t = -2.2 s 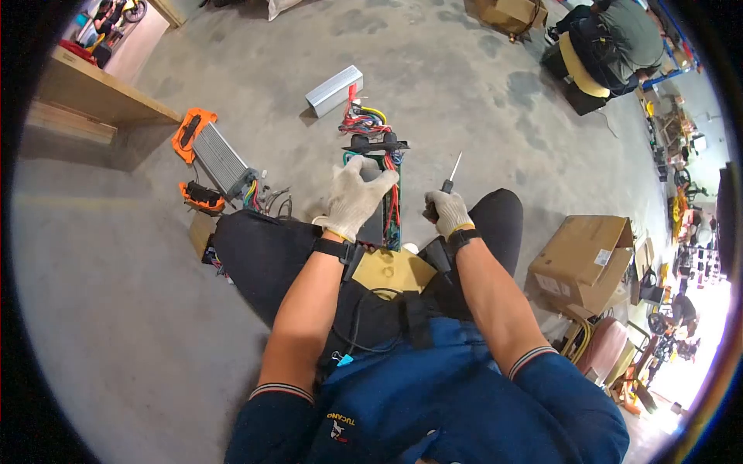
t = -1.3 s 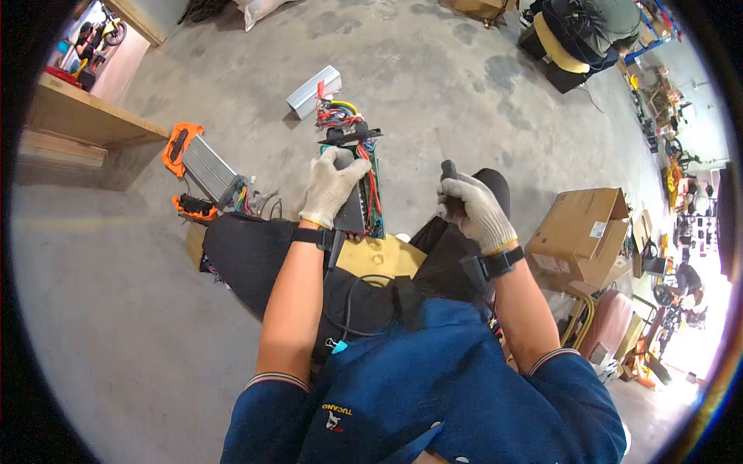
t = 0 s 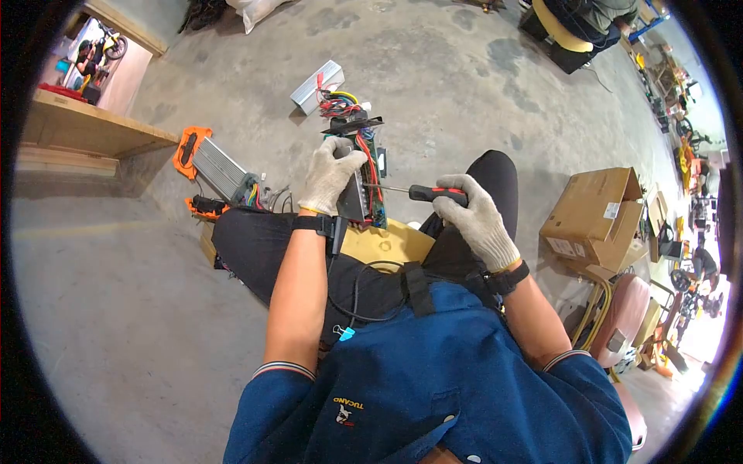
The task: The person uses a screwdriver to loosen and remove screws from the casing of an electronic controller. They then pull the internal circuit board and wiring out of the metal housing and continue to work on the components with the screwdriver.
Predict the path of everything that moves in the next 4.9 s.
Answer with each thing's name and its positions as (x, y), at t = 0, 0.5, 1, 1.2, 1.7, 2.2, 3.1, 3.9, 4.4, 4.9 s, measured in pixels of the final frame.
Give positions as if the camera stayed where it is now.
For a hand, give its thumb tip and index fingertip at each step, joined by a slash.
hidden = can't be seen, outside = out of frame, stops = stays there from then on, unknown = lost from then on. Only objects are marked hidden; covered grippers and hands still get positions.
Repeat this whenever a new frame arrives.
right hand: (440, 203)/(441, 187) (439, 200)/(440, 190) (437, 194)/(438, 190) (439, 189)/(438, 193) (436, 195)/(440, 191) (440, 176)/(444, 173) (442, 178)/(443, 169) (433, 180)/(439, 165) (434, 190)/(438, 179) (430, 185)/(435, 171)

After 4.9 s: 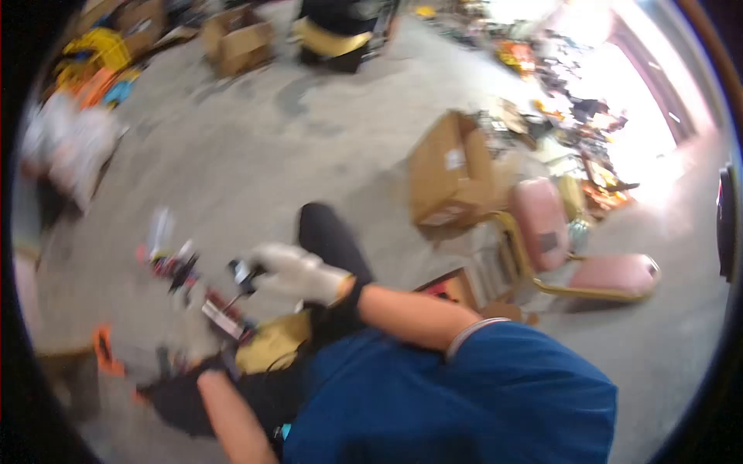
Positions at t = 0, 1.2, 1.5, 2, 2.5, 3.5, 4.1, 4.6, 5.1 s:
right hand: (253, 283)/(252, 268) (261, 277)/(258, 265) (258, 276)/(256, 265) (261, 277)/(262, 271) (263, 271)/(262, 261) (265, 270)/(264, 266) (261, 276)/(261, 269) (262, 268)/(264, 264) (262, 277)/(261, 268)

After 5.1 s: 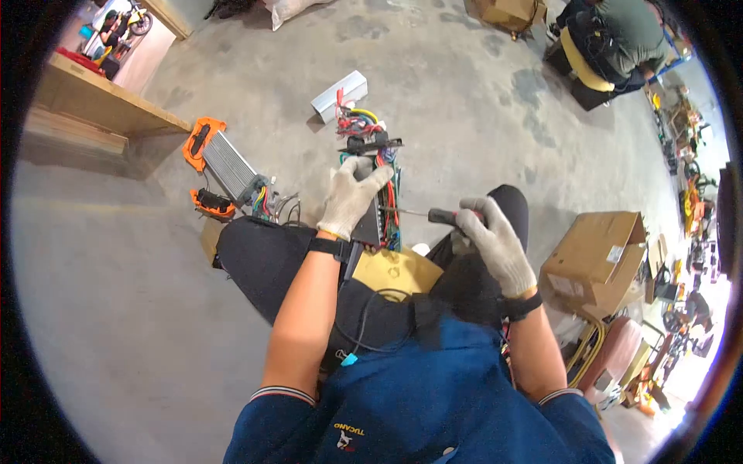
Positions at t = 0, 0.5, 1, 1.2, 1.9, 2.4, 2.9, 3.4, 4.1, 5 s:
black and red screwdriver: (437, 216) (435, 217) (436, 213) (437, 216) (436, 215) (435, 216) (435, 217) (436, 217) (454, 215) (431, 223)
right hand: (462, 222)/(460, 210) (463, 221)/(460, 213) (466, 208)/(459, 203) (468, 216)/(463, 208) (465, 216)/(463, 205) (466, 221)/(462, 208) (464, 225)/(464, 209) (467, 220)/(464, 209) (490, 217)/(482, 209) (464, 222)/(454, 220)

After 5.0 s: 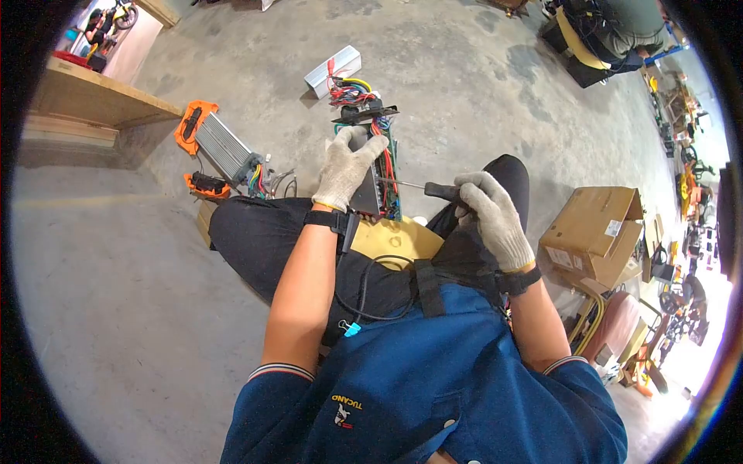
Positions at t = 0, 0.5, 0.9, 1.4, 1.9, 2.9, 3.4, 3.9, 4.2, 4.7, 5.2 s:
black and red screwdriver: (432, 189) (435, 189) (436, 189) (449, 182) (455, 167) (436, 192) (435, 190) (436, 191) (435, 190) (433, 192) (434, 198)
right hand: (465, 188)/(455, 186) (468, 188)/(459, 187) (470, 188)/(459, 186) (483, 184)/(472, 181) (491, 169)/(479, 166) (467, 189)/(457, 186) (468, 187)/(459, 185) (467, 188)/(460, 185) (467, 187)/(458, 186) (466, 190)/(457, 190) (470, 186)/(453, 202)

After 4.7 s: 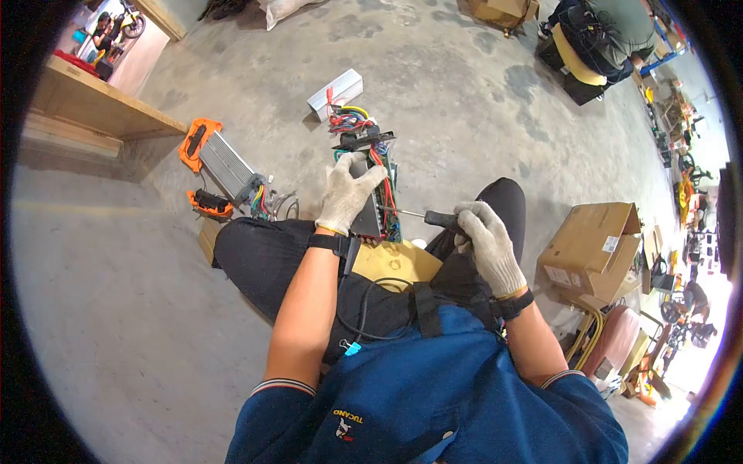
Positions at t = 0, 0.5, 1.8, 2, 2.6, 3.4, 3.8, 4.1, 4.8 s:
left hand: (380, 171)/(360, 159) (382, 169)/(362, 160) (390, 166)/(367, 160) (388, 168)/(365, 160) (394, 166)/(370, 161) stops
right hand: (463, 215)/(455, 214) (467, 211)/(451, 226) (460, 218)/(451, 234) (461, 219)/(452, 236) (462, 224)/(457, 240) (462, 219)/(450, 237) (460, 222)/(454, 241) (459, 223)/(449, 238) (459, 223)/(456, 226)

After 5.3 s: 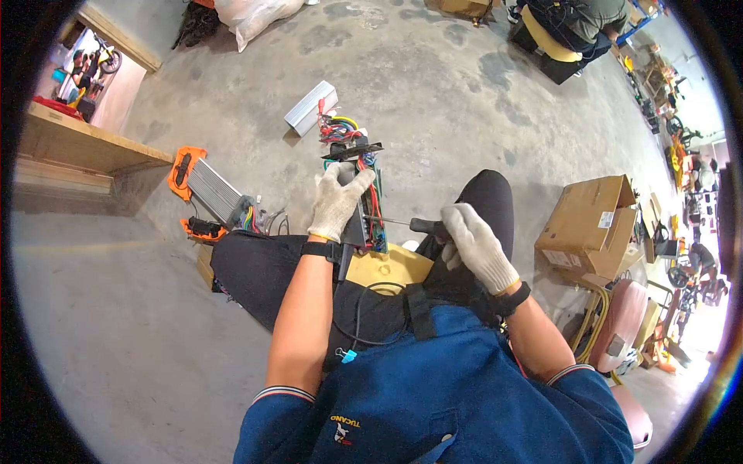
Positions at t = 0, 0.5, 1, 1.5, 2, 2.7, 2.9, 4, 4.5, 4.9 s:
right hand: (446, 216)/(442, 219) (443, 214)/(444, 211) (443, 226)/(440, 220) (449, 231)/(444, 209) (442, 217)/(446, 211) (442, 227)/(443, 211) (441, 224)/(444, 221) (450, 213)/(453, 200) (448, 222)/(443, 213) (448, 214)/(443, 212)

